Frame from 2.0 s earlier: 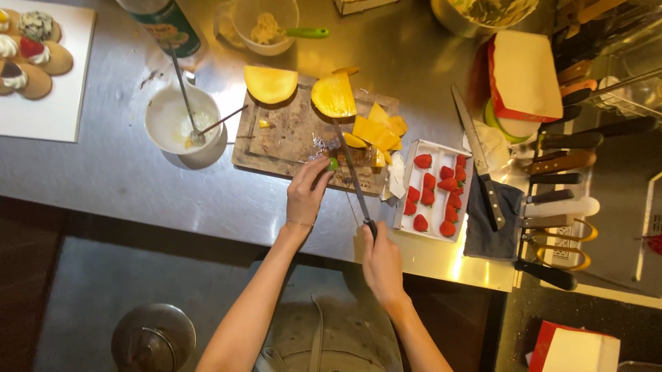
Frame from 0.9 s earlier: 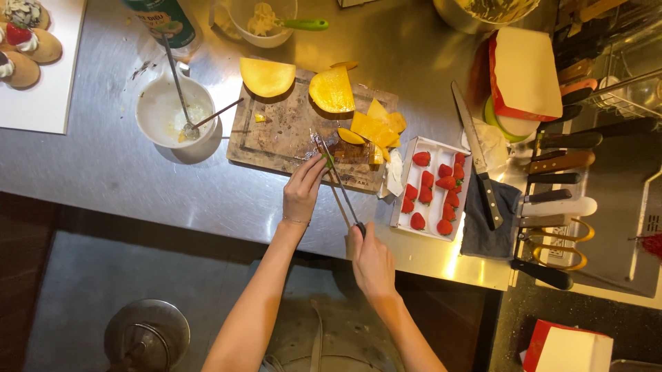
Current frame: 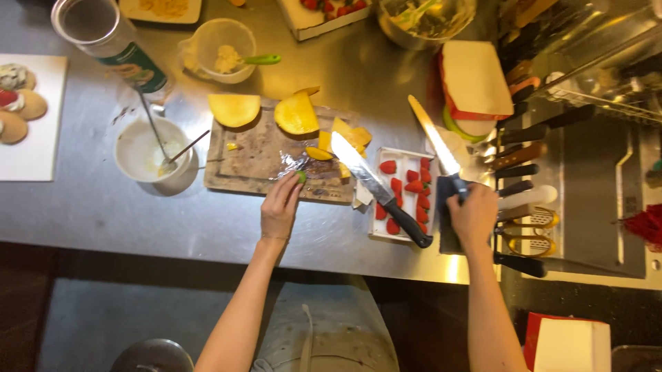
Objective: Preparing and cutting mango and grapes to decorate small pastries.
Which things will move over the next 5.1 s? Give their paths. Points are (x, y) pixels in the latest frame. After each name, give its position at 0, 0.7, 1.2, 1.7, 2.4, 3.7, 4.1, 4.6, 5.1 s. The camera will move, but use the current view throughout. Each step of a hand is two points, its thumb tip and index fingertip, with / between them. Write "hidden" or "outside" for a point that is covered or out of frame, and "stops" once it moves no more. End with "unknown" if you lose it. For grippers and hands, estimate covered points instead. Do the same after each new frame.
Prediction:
long serrated knife: (443, 153) (320, 209) (321, 211) (309, 194) (342, 217) (331, 210) (325, 205) (337, 212) (381, 171)
green grape piece: (301, 177) (297, 180) (298, 179) (298, 178) (308, 173) (310, 171) (305, 170) (257, 210) (128, 269)
green grape half: hidden hidden hidden hidden (286, 157) (277, 171) stops
left hand: (298, 186)/(295, 174) (298, 189)/(295, 176) (297, 188)/(293, 175) (297, 188)/(294, 175) (292, 164)/(284, 152) (310, 177)/(306, 166) (306, 175)/(299, 162) (263, 213)/(253, 198) (126, 273)/(122, 259)
right hand: (452, 196)/(469, 188) (349, 256)/(354, 266) (349, 261)/(357, 270) (338, 241)/(347, 251) (370, 274)/(369, 283) (355, 262)/(361, 271) (348, 250)/(354, 259) (357, 259)/(370, 250) (390, 210)/(415, 209)

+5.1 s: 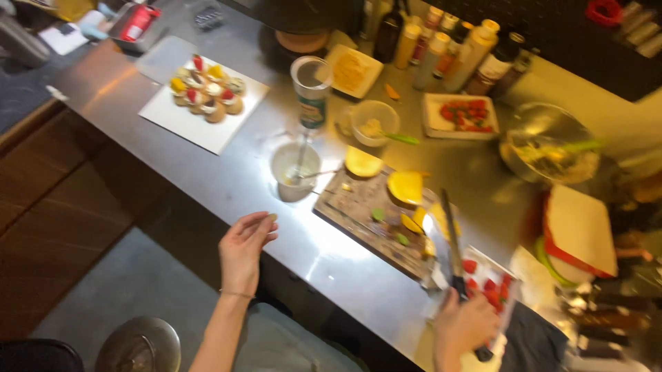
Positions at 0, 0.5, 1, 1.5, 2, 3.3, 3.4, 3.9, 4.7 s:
green grape piece: (272, 218) (210, 141) (236, 152) (224, 136) (189, 113) (199, 98) (199, 98) (211, 103) (211, 103)
thin wooden-handled brush: (316, 175) (316, 175) (322, 182) (243, 89) (203, 59) (275, 116) (275, 116) (418, 203) outside
left hand: (265, 222)/(264, 214) (205, 146)/(212, 140) (225, 153)/(235, 150) (212, 139)/(224, 131) (180, 115)/(190, 107) (201, 99)/(200, 94) (200, 99)/(198, 95) outside (404, 237)/(415, 233)
right hand: (450, 291)/(474, 300) (375, 219)/(381, 216) (342, 181)/(336, 185) (268, 70)/(269, 89) (223, 34)/(225, 53) (306, 113)/(295, 126) (306, 113)/(295, 126) (432, 252)/(421, 256) outside

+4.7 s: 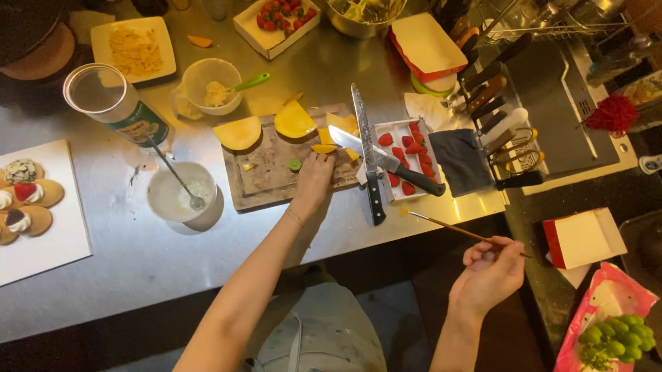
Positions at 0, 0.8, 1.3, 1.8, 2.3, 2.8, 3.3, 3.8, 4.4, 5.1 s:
green grape piece: hidden (200, 231) outside outside outside (34, 228) (27, 232) stops
thin wooden-handled brush: (468, 234) (305, 176) outside outside (108, 219) (184, 223) (234, 206) (276, 203) stops
left hand: (327, 170)/(333, 159) (187, 227)/(189, 220) outside outside outside (38, 229)/(41, 225) outside outside (262, 343)/(267, 329) (325, 228)/(319, 220)
right hand: (524, 245)/(498, 242) (358, 150)/(340, 172) outside outside (118, 202)/(129, 217) (207, 214)/(209, 225) (259, 197)/(254, 204) (284, 226)/(295, 232) (383, 272)/(388, 264) (391, 172)/(397, 161)

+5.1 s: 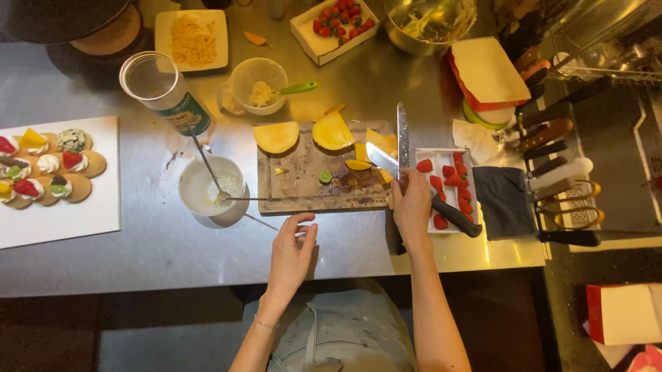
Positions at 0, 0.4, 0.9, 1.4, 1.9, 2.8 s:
small mango chunk: (387, 176) (381, 176) (381, 178) (396, 183) (171, 230) (71, 153)
left hand: (316, 227)/(312, 219) (329, 227)/(327, 218) (348, 220)/(350, 210) (375, 187)/(382, 186) (186, 238)/(198, 213) outside
right hand: (394, 182)/(402, 172) (376, 179)/(387, 173) (381, 181)/(390, 174) (392, 187)/(399, 181) (194, 239)/(189, 222) (87, 156)/(84, 143)

